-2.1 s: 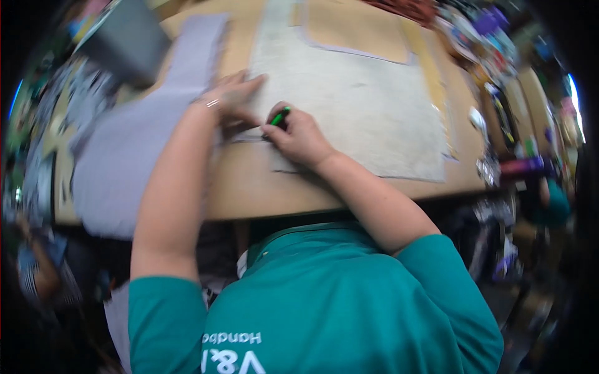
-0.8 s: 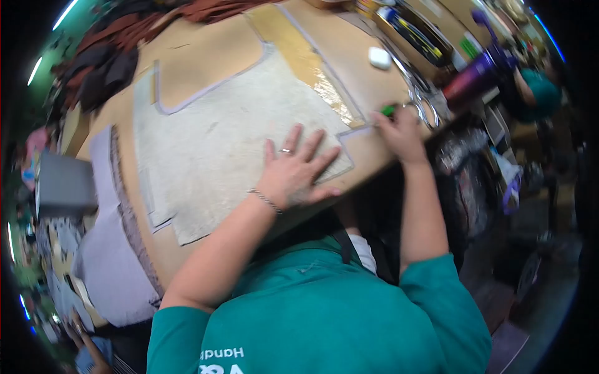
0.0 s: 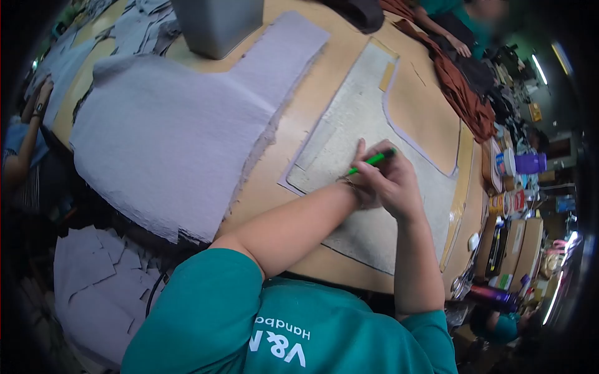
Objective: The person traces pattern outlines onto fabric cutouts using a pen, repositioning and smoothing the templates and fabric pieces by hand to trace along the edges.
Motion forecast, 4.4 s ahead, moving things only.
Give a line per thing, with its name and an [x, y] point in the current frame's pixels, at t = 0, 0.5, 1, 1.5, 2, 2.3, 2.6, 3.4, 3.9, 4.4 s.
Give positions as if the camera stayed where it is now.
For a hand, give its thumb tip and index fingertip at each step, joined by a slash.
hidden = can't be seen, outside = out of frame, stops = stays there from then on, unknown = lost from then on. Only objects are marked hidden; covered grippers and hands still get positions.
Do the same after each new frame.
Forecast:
green pen: [369, 163] [295, 149] [347, 79] [376, 36] [293, 136] [341, 82] [380, 42] [416, 65] [405, 65] [442, 163]
left hand: [379, 184]/[390, 163] [389, 196]/[398, 163] [394, 193]/[398, 162] [395, 196]/[401, 164] [398, 185]/[399, 158] [393, 190]/[397, 163] [394, 195]/[400, 164] unknown
right hand: [360, 165]/[367, 158] [285, 160]/[295, 153] [339, 83]/[346, 81] [369, 33]/[371, 34] [284, 146]/[290, 141] [332, 88]/[338, 85] [374, 40]/[381, 42] [413, 60]/[414, 63] [400, 62]/[404, 63] [436, 160]/[440, 160]

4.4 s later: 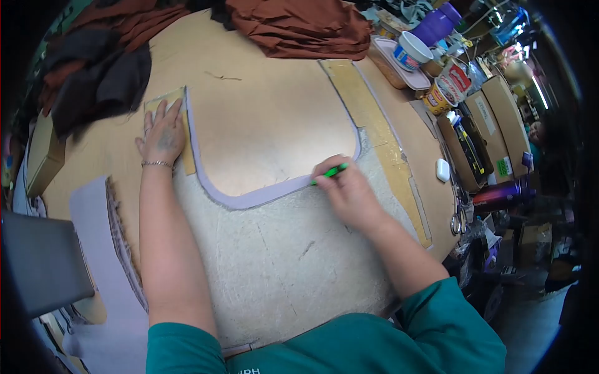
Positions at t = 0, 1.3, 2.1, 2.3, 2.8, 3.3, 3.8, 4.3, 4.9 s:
green pen: [330, 173] [368, 106] [390, 111] [391, 111] [389, 109] [391, 109] [389, 110] stops
off-white pattern template with yellow tape: [290, 257] [290, 257] [290, 257] [290, 257] [295, 252] [299, 250] [304, 247] stops
right hand: [320, 179]/[324, 173] [364, 108]/[366, 105] [378, 119]/[383, 114] [379, 120]/[384, 114] [372, 117]/[386, 113] [374, 115]/[382, 105] stops

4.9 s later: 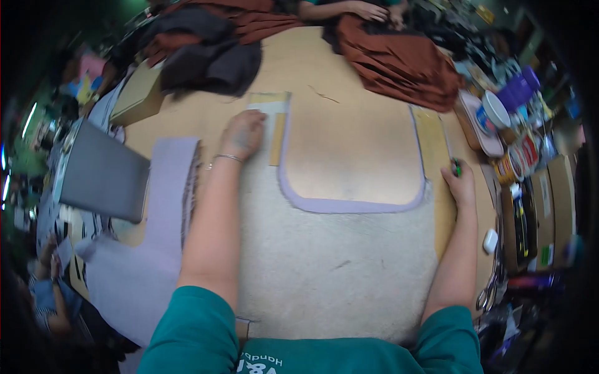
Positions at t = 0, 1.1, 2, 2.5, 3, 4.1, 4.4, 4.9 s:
green pen: [456, 168] [279, 157] [424, 117] [359, 95] [293, 92] [435, 186] [419, 96] [424, 95]
right hand: [443, 171]/[453, 161] [272, 163]/[274, 156] [419, 113]/[420, 116] [354, 87]/[354, 90] [283, 94]/[289, 94] [426, 191]/[430, 188] [411, 98]/[415, 96] [417, 90]/[422, 91]

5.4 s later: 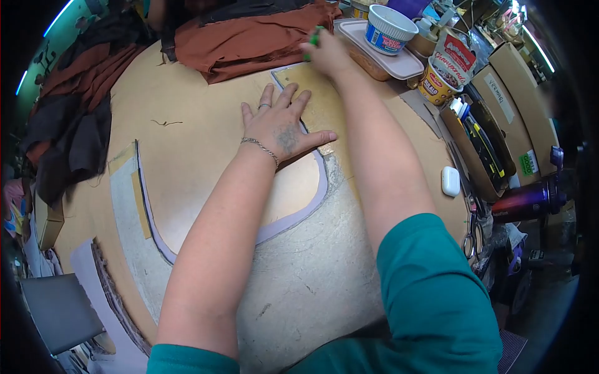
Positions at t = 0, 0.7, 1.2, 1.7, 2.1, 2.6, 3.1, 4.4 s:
green pen: [313, 42] [402, 150] [436, 186] [340, 60] [346, 67] [341, 62] [336, 59] [350, 66]
right hand: [301, 44]/[314, 40] [387, 153]/[392, 149] [428, 186]/[429, 178] [331, 58]/[335, 60] [338, 61]/[341, 64] [331, 59]/[334, 58] [327, 59]/[329, 57] [345, 62]/[342, 67]

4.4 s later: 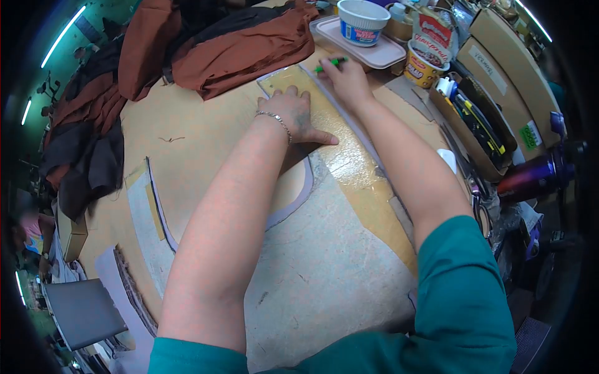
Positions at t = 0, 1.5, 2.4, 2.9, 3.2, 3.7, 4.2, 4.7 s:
green pen: [328, 65] [422, 232] [498, 304] [535, 265] [548, 247] [561, 224] [449, 212] [434, 188]
off-white pattern template with yellow tape: [285, 276] [281, 302] [338, 336] [550, 264] [565, 105] [548, 97] stops
lavender fabric cutout: [284, 213] [284, 213] [284, 213] [284, 213] [284, 213] [284, 213] [287, 276] [284, 285]
left hand: [334, 146]/[303, 99] [184, 346]/[179, 340] outside [202, 346]/[174, 341] [206, 355]/[173, 351] [208, 354]/[193, 352] stops
right hand: [322, 62]/[321, 66] [410, 245]/[421, 233] [483, 318]/[482, 293] unknown

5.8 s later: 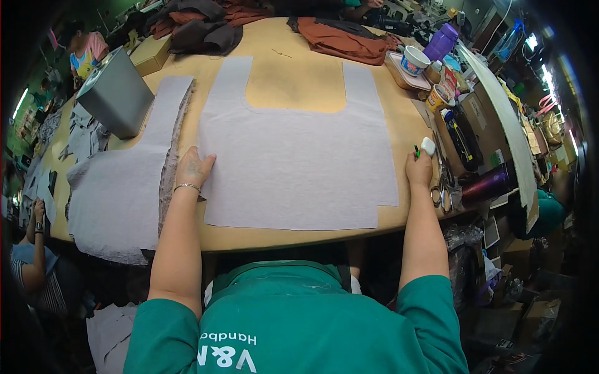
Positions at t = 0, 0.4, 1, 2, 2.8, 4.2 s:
green pen: [416, 152] [396, 186] [401, 211] [401, 210] [405, 162] [362, 125]
lavender fabric cutout: [298, 166] [296, 185] [301, 203] [297, 202] [297, 187] [289, 189]
left hand: [212, 157]/[196, 155] [219, 182]/[210, 176] [211, 192]/[205, 185] [212, 191]/[207, 182] [202, 178]/[188, 158] [198, 175]/[192, 159]
right hand: [410, 152]/[416, 154] [386, 188]/[396, 186] [391, 204]/[402, 197] [390, 204]/[402, 197] [412, 147]/[399, 153] [351, 120]/[358, 123]

